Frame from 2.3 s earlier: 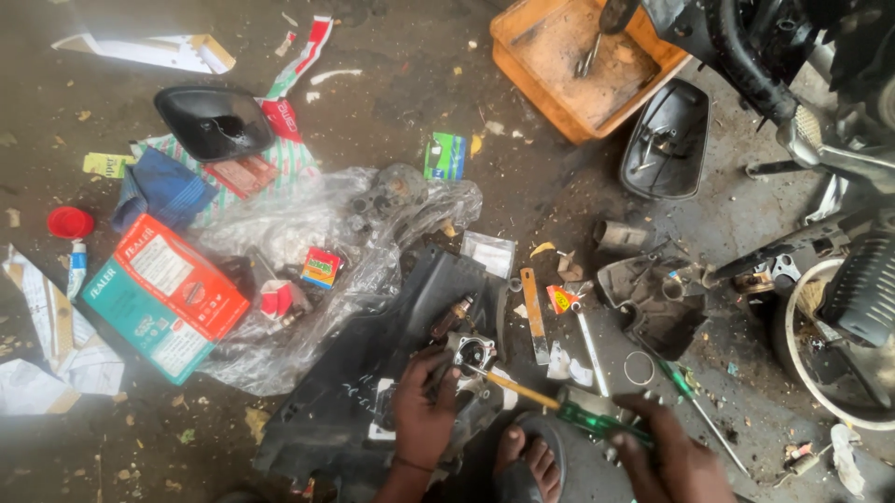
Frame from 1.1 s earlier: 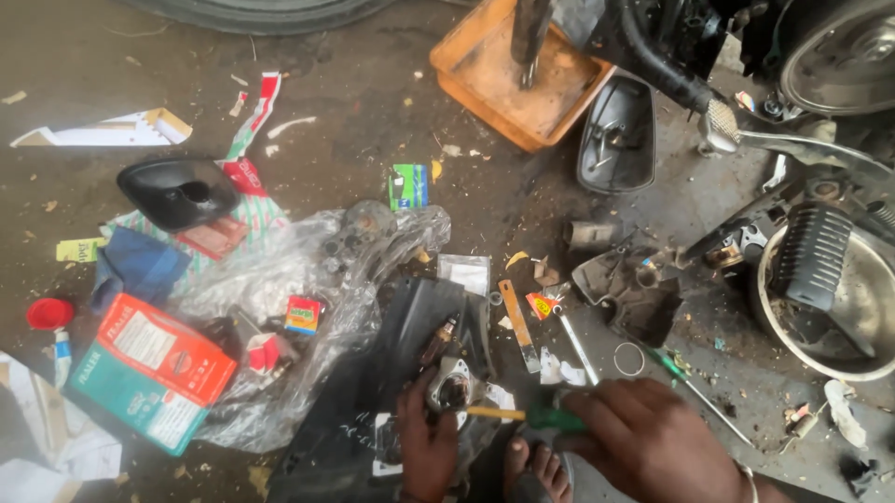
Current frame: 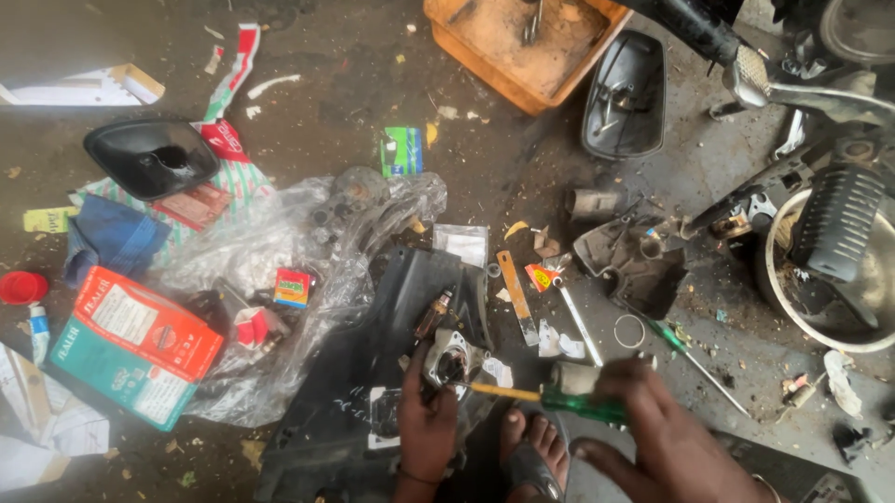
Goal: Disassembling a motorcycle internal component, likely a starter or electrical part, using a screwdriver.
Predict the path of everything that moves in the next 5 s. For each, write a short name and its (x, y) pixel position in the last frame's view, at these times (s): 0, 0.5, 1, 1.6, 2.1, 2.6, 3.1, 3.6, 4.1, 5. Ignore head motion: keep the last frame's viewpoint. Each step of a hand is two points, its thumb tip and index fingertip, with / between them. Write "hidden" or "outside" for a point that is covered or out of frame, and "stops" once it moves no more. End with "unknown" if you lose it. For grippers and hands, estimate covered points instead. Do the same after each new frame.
green-handled screwdriver with yellow shaft: (543, 398) (544, 393) (538, 395) (538, 390) (543, 387) (524, 383) (486, 378) (497, 387) (492, 385) (490, 388)
silver metal starter motor housing: (452, 363) (454, 361) (454, 359) (455, 359) (454, 358) (447, 356) (440, 343) (449, 338) stops
left hand: (451, 389)/(426, 343) (449, 390)/(423, 345) (450, 387)/(422, 342) (452, 387)/(423, 342) (452, 384)/(424, 340) (450, 381)/(423, 342) (440, 362)/(409, 335) (448, 361)/(419, 335) (437, 359)/(418, 334) (431, 353)/(418, 333)
right hand: (588, 443)/(589, 403) (585, 423)/(598, 402) (576, 442)/(594, 393) (576, 433)/(598, 383) (580, 412)/(595, 365) (564, 409)/(561, 375) (526, 393)/(515, 357) (521, 395)/(511, 353) (499, 395)/(519, 346) (502, 396)/(513, 340)

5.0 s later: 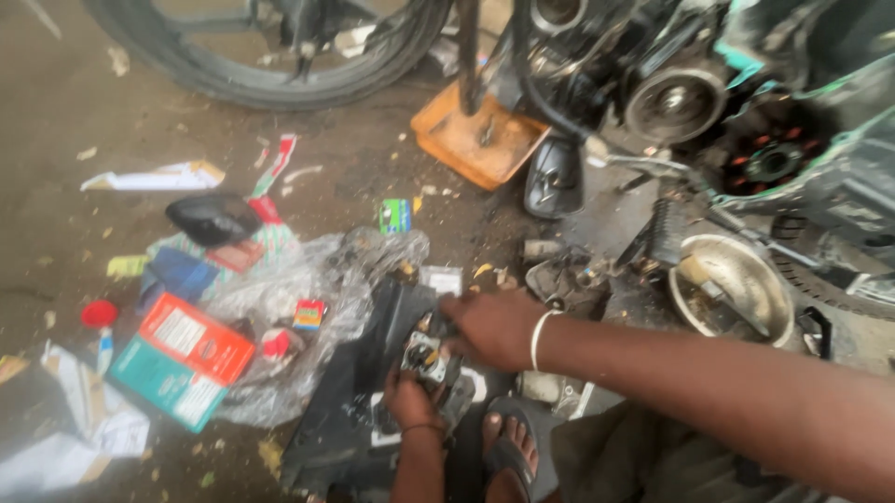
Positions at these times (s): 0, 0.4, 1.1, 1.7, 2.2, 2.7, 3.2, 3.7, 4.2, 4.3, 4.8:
green-handled screwdriver with yellow shaft: (445, 347) (438, 336) (433, 336) (426, 346) (429, 345) (432, 344) (445, 353) (464, 354) (472, 348) (475, 352) (471, 357)
left hand: (412, 370)/(403, 358) (403, 363)/(394, 354) (403, 365)/(394, 353) (406, 368)/(398, 354) (408, 372)/(399, 355) (409, 371)/(400, 354) (406, 357)/(404, 354) (417, 357)/(413, 354) stops
right hand: (451, 348)/(460, 316) (445, 338)/(444, 301) (439, 329)/(450, 309) (448, 339)/(426, 319) (437, 341)/(434, 313) (432, 342)/(438, 313) (437, 349)/(446, 324) (495, 349)/(468, 337) (490, 360)/(473, 344) (495, 365)/(474, 349) (505, 366)/(478, 349)

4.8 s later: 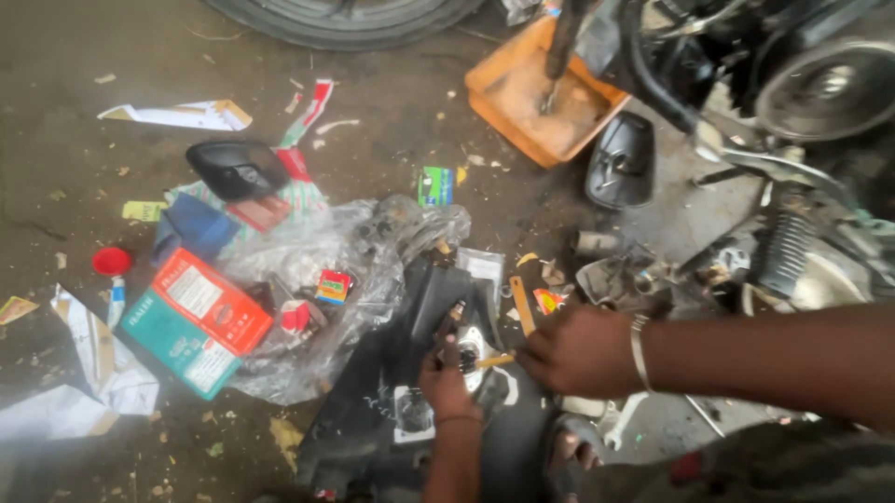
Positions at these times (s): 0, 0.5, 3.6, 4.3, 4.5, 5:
green-handled screwdriver with yellow shaft: (517, 356) (558, 338) (588, 427) (528, 314) (523, 308) hidden
silver metal starter motor housing: (468, 356) (458, 314) (380, 300) (411, 347) (404, 345) (458, 349)
left hand: (448, 335)/(449, 336) (423, 302)/(433, 296) (327, 344)/(324, 263) (369, 323)/(395, 315) (364, 325)/(398, 315) (434, 343)/(401, 308)
right hand: (557, 371)/(526, 348) (632, 392)/(582, 343) (756, 432)/(727, 383) (540, 335)/(538, 313) (534, 328)/(532, 305) (487, 297)/(460, 304)

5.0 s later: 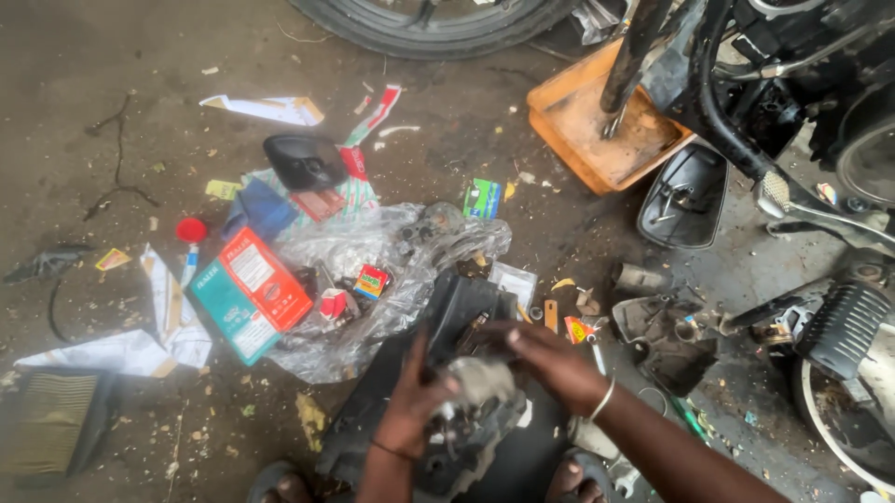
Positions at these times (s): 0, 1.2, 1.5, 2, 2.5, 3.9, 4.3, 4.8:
silver metal starter motor housing: (473, 384) (460, 364) (460, 371) (461, 371) (466, 378) (377, 355) (375, 375) (401, 380)
left hand: (447, 374)/(423, 326) (431, 340)/(463, 330) (416, 341)/(465, 334) (418, 345)/(465, 337) (424, 357)/(463, 340) (353, 349)/(361, 327) (362, 355)/(364, 349) (382, 358)/(388, 355)
right hand: (511, 338)/(483, 338) (555, 328)/(549, 321) (499, 390)/(489, 348) (490, 397)/(489, 348) (482, 402)/(495, 362) (440, 436)/(434, 422) (433, 417)/(424, 404) (444, 423)/(436, 409)

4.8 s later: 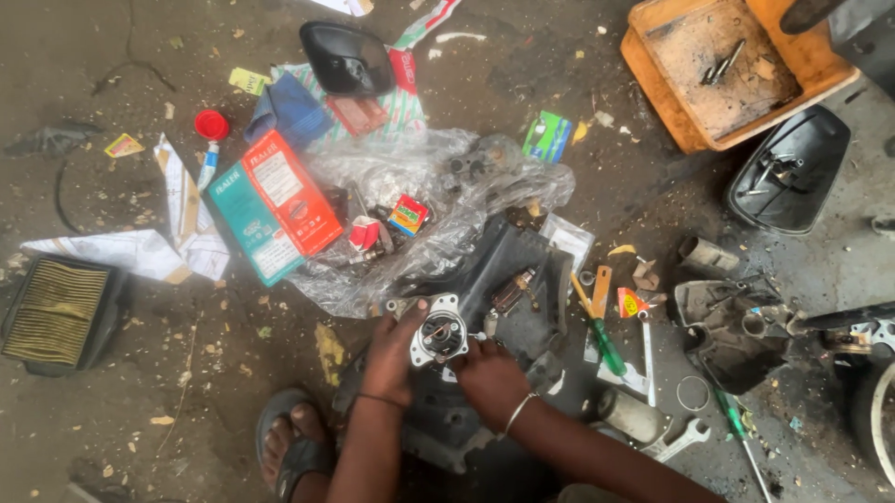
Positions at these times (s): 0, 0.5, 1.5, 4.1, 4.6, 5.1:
silver metal starter motor housing: (436, 330) (440, 334) (439, 331) outside outside outside
left hand: (420, 305)/(423, 299) (427, 309)/(429, 305) (423, 308)/(425, 302) outside outside outside
right hand: (473, 378)/(466, 362) (469, 375)/(457, 363) (505, 346)/(497, 333) outside outside outside

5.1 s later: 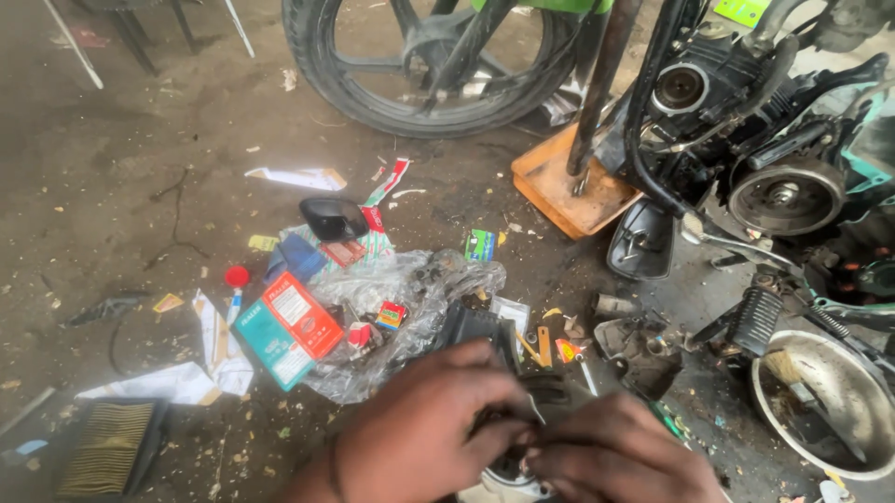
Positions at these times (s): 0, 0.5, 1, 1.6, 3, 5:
silver metal starter motor housing: (506, 464) (508, 460) (517, 479) (531, 484) (467, 384) (496, 482)
left hand: (515, 443)/(515, 421) (502, 480)/(493, 427) outside/(495, 491) outside/(513, 497) (481, 445)/(451, 293) unknown
right hand: (541, 479)/(541, 459) (543, 473)/(520, 447) outside/(517, 488) outside/(572, 492) (587, 478)/(568, 430) unknown

